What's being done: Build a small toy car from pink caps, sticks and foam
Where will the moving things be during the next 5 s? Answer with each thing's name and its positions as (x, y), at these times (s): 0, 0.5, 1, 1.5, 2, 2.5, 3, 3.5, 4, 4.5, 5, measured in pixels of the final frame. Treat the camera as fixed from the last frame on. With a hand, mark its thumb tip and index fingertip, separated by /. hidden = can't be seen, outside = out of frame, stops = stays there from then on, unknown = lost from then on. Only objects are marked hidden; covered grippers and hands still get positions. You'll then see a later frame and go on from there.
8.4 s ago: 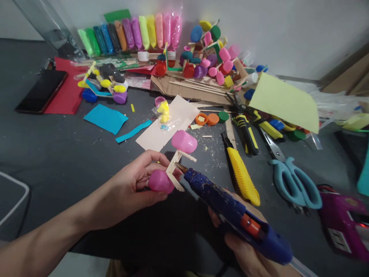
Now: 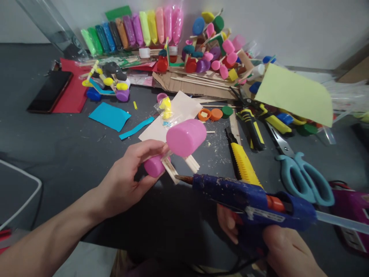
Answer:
toy car frame of sticks and pink caps: (174, 152) (173, 152) (170, 149) (174, 153) (172, 152) (169, 148) (171, 149) (165, 140) (43, 73) hidden outside
blue hot glue gun: (257, 205) (257, 206) (258, 203) (255, 204) (256, 205) (258, 207) (255, 206) (257, 201) (217, 167) (93, 132) (91, 134)
narrow blue foam strip: (137, 129) (137, 129) (137, 129) (137, 129) (137, 129) (137, 129) (137, 129) (137, 129) (137, 129) (137, 129) (145, 128)
left hand: (156, 169)/(161, 146) (158, 168)/(162, 145) (157, 169)/(159, 145) (157, 170)/(162, 147) (158, 169)/(161, 146) (159, 166)/(159, 144) (160, 166)/(160, 144) (162, 168)/(156, 141) (77, 119)/(47, 102) unknown
right hand: (271, 227)/(229, 234) (264, 224)/(235, 237) (266, 218)/(234, 234) (266, 227)/(231, 235) (258, 223)/(226, 227) (262, 223)/(233, 235) (255, 223)/(226, 226) (273, 220)/(223, 219) (215, 166)/(192, 178) (67, 136)/(76, 146) (123, 141)/(126, 131)

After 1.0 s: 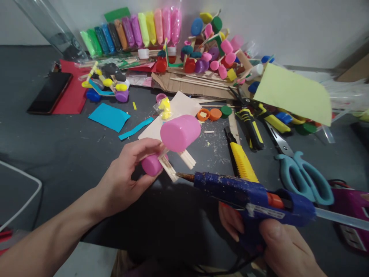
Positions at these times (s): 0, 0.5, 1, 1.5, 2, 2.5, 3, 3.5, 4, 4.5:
toy car frame of sticks and pink caps: (169, 149) (173, 153) (172, 152) (168, 149) (170, 149) (164, 140) (40, 74) hidden outside (80, 155)
blue hot glue gun: (257, 202) (253, 203) (255, 204) (256, 206) (254, 205) (255, 200) (215, 166) (94, 132) (92, 134) (90, 136)
narrow blue foam strip: (135, 129) (135, 129) (135, 129) (135, 129) (135, 129) (135, 129) (135, 129) (135, 129) (144, 129) (156, 129)
left hand: (156, 169)/(158, 145) (156, 170)/(161, 147) (158, 169)/(160, 146) (158, 166)/(158, 144) (159, 166)/(159, 144) (161, 168)/(155, 141) (76, 120)/(47, 103) unknown
right hand: (264, 216)/(233, 233) (264, 225)/(230, 234) (257, 221)/(225, 227) (260, 222)/(232, 234) (254, 221)/(225, 225) (271, 218)/(222, 219) (213, 166)/(190, 178) (67, 137)/(76, 146) (123, 141)/(125, 132) (152, 129)/(151, 136)

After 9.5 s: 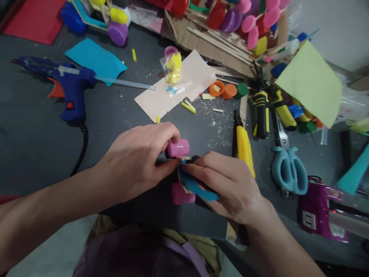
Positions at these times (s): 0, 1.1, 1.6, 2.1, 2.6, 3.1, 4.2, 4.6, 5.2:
narrow blue foam strip: (195, 186) (195, 190) (185, 184) (185, 189) (187, 189) (189, 189) (186, 183) (187, 183) (189, 187)
left hand: (171, 154)/(173, 149) (172, 155)/(173, 148) (176, 153)/(174, 147) (175, 176)/(183, 177) (175, 176)/(183, 175) (175, 174)/(182, 175) (177, 174)/(182, 174) (177, 175)/(182, 174) (190, 192)/(176, 190)
right hand: (193, 179)/(182, 171) (193, 176)/(182, 165) (197, 174)/(185, 165) (202, 174)/(186, 169) (208, 179)/(186, 177) (201, 183)/(183, 181) (194, 193)/(184, 189) (192, 191)/(186, 185) (193, 185)/(192, 192)

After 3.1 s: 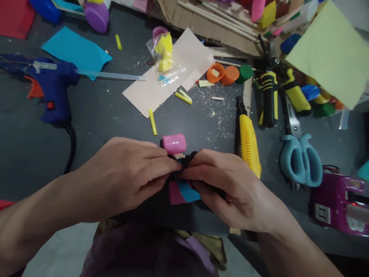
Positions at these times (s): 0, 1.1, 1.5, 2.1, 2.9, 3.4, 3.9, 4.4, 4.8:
toy car frame of sticks and pink caps: (177, 169) (176, 170) (177, 170) (179, 167) (181, 168) (182, 167) (181, 166) (184, 159) (184, 158)
narrow blue foam strip: (185, 189) (182, 182) (182, 182) (185, 186) (186, 185) (186, 188) (185, 186) (184, 164) (185, 168)
left hand: (169, 173)/(177, 173) (171, 173)/(177, 173) (171, 174)/(178, 172) (185, 193)/(172, 189) (187, 193)/(175, 187) (188, 190)/(170, 191) (188, 188)/(178, 185) (187, 180)/(183, 172) (189, 178)/(185, 173)
right hand: (199, 181)/(179, 180) (190, 192)/(181, 188) (188, 190)/(182, 184) (189, 185)/(190, 190) (194, 189)/(190, 192) (193, 184)/(188, 192) (194, 182)/(195, 197) (195, 179)/(198, 174) (202, 167)/(181, 157)

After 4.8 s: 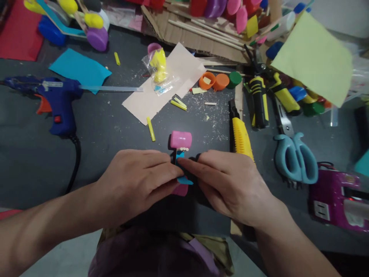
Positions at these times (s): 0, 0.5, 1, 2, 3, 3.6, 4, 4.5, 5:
toy car frame of sticks and pink caps: (180, 162) (180, 161) (181, 162) (181, 162) (181, 164) (181, 162) (181, 163) (169, 158) (169, 161)
narrow blue foam strip: (182, 171) (182, 172) (182, 169) (181, 168) (182, 170) (182, 165) (183, 166) (182, 158) (177, 160)
left hand: (185, 180)/(182, 175) (185, 180)/(182, 176) (182, 177)/(173, 180) (179, 176)/(176, 176) (186, 186)/(181, 162) (180, 180)/(184, 174) (186, 180)/(187, 176) (178, 168)/(169, 171) (178, 169)/(162, 178)
right hand: (198, 169)/(179, 161) (195, 169)/(179, 160) (200, 165)/(185, 156) (198, 165)/(185, 156) (196, 170)/(182, 158) (199, 180)/(189, 174) (207, 176)/(194, 173) (239, 101)/(222, 109) outside/(345, 125)

